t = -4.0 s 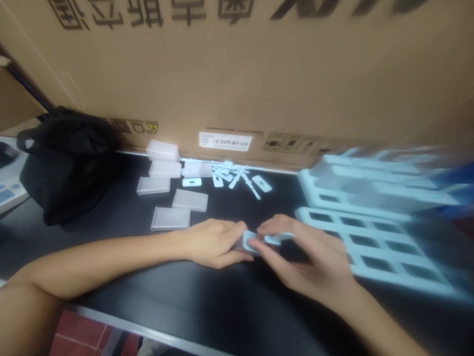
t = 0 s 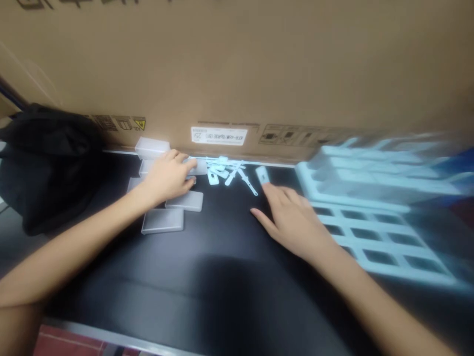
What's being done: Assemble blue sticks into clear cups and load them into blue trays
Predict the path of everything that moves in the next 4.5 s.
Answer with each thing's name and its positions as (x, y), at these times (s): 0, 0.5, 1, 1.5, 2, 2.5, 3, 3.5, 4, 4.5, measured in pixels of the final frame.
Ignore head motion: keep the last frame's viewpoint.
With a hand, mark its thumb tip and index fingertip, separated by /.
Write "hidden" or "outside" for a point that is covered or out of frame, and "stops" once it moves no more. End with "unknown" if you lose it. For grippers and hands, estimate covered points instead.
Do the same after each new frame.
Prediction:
clear plastic cup: (194, 166) (207, 166) (269, 222) (259, 227) (245, 227) (264, 228) (244, 246) (247, 245) (247, 244) (244, 235)
blue slotted lid: (263, 177) (270, 196) (254, 212) (234, 231) (239, 238) (232, 224) (248, 241) (251, 238) (247, 238) (248, 225)
blue plastic stick: (248, 182) (248, 182) (248, 182) (248, 182) (248, 182) (248, 182) (246, 181) (261, 211) (276, 230) (252, 217)
left hand: (193, 176)/(193, 168) (204, 177)/(201, 163) (254, 245)/(248, 223) (241, 240)/(243, 219) (244, 244)/(240, 222) (243, 236)/(235, 212) (247, 256)/(248, 239) (252, 260)/(252, 241) (254, 260)/(253, 230) (248, 246)/(242, 226)
right hand: (255, 207)/(262, 186) (266, 210)/(273, 213) (266, 225)/(255, 205) (271, 232)/(245, 215) (258, 235)/(234, 209) (264, 234)/(260, 229) (250, 216)/(244, 203) (271, 216)/(263, 208) (264, 236)/(255, 235) (250, 232)/(242, 208)

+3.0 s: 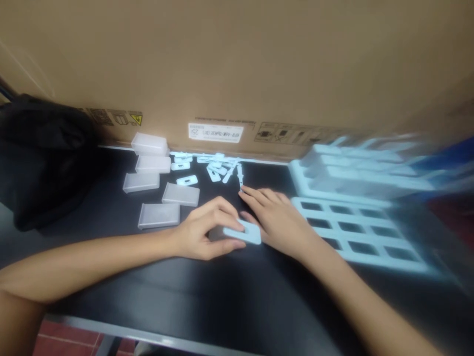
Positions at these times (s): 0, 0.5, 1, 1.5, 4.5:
clear plastic cup: (239, 237) (242, 237) (242, 237) (239, 228) (424, 187)
blue slotted lid: (243, 231) (245, 230) (242, 230) (243, 217) hidden
blue plastic stick: (241, 177) (255, 206) (268, 221) (246, 210) hidden
left hand: (241, 247)/(243, 231) (246, 251)/(246, 233) (248, 252)/(247, 223) (243, 238)/(237, 220) (193, 198)/(184, 185)
right hand: (245, 210)/(239, 198) (264, 210)/(257, 203) (258, 227)/(250, 226) (244, 225)/(237, 201) (365, 167)/(386, 153)

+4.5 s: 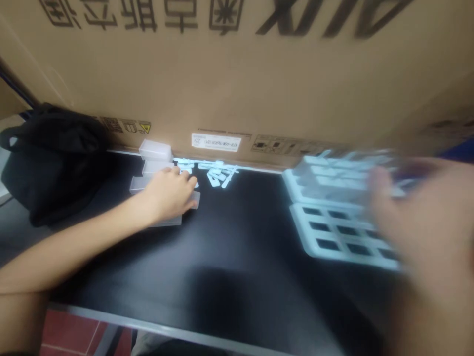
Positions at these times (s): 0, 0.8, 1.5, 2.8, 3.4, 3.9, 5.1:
clear plastic cup: (396, 195) (399, 214) stops
clear plastic cup: (184, 200) (159, 173) (179, 214) (251, 213) (230, 226) (225, 226) (225, 220)
blue slotted lid: (214, 179) (217, 183) (225, 211) (222, 219) (221, 231) (216, 228) (228, 212)
left hand: (195, 201)/(187, 188) (163, 185)/(146, 169) (185, 223)/(176, 205) (218, 230)/(225, 210) (224, 239)/(221, 214) (222, 236)/(219, 217) (226, 225)/(223, 208)
right hand: (345, 176)/(364, 164) (206, 216)/(210, 188) (232, 220)/(231, 223) (246, 221)/(252, 188) (234, 231)/(221, 200) (230, 233)/(215, 204) (241, 189)/(239, 191)

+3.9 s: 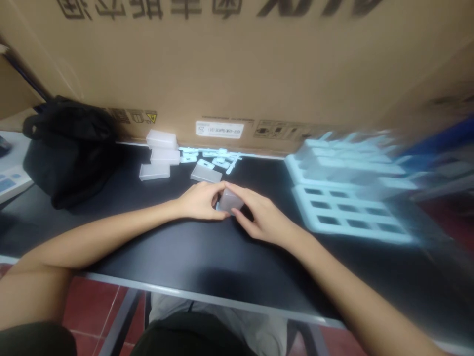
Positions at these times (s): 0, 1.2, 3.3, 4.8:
clear plastic cup: (231, 201) (231, 199) (386, 184) (372, 183)
blue slotted lid: (222, 209) (233, 190) (387, 177) (374, 177)
blue plastic stick: (232, 166) (234, 173) hidden (388, 171)
left hand: (228, 216)/(224, 200) (231, 204)/(228, 188) (230, 205)/(226, 205) unknown
right hand: (236, 210)/(221, 184) (245, 174)/(243, 177) (358, 174)/(384, 184) (222, 199)/(218, 176)

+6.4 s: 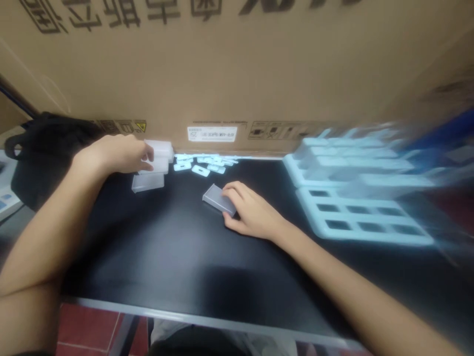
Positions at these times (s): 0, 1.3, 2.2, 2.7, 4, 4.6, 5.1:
clear plastic cup: (220, 200) (221, 201) (245, 193) (243, 193) (254, 194) (256, 194) (259, 193)
clear plastic cup: (154, 165) (161, 165) (204, 191) stops
blue slotted lid: (201, 170) (201, 170) hidden hidden (231, 177) (236, 182) (239, 185)
left hand: (156, 172)/(152, 163) (164, 162)/(159, 153) (201, 178)/(201, 179) (204, 160)/(211, 155) (232, 187)/(223, 184) (232, 191)/(227, 189) (233, 194)/(229, 193)
right hand: (226, 212)/(221, 201) (226, 214)/(222, 203) (248, 204)/(244, 186) (248, 204)/(242, 186) (260, 204)/(253, 185) (262, 203)/(257, 186) (264, 202)/(260, 184)

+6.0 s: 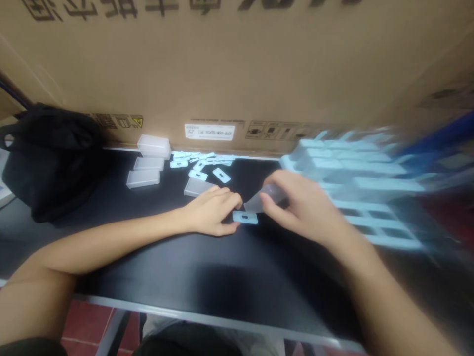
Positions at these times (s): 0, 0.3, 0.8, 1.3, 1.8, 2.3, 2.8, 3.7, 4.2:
clear plastic cup: (263, 199) (251, 206) (249, 208) (248, 209) (249, 211) (259, 199) (290, 181) (269, 188) (337, 173)
blue slotted lid: (245, 218) (243, 217) (241, 217) (240, 219) (239, 216) (240, 200) (253, 181) (249, 181) (317, 168)
blue plastic stick: hidden hidden hidden hidden (219, 160) (226, 168) (242, 175) (245, 180) (310, 169)
left hand: (237, 223)/(237, 211) (238, 220)/(235, 209) (238, 220)/(233, 209) (237, 221)/(232, 209) (212, 163)/(212, 166) (215, 167)/(218, 167) (234, 178)/(237, 178) (259, 162)/(255, 161) (233, 186)/(227, 174)
right hand: (263, 194)/(266, 195) (246, 202)/(253, 205) (251, 213)/(256, 210) (255, 218)/(251, 209) (260, 217)/(256, 213) (263, 205)/(265, 201) (266, 184)/(295, 171) (251, 193)/(269, 176) (319, 179)/(325, 166)

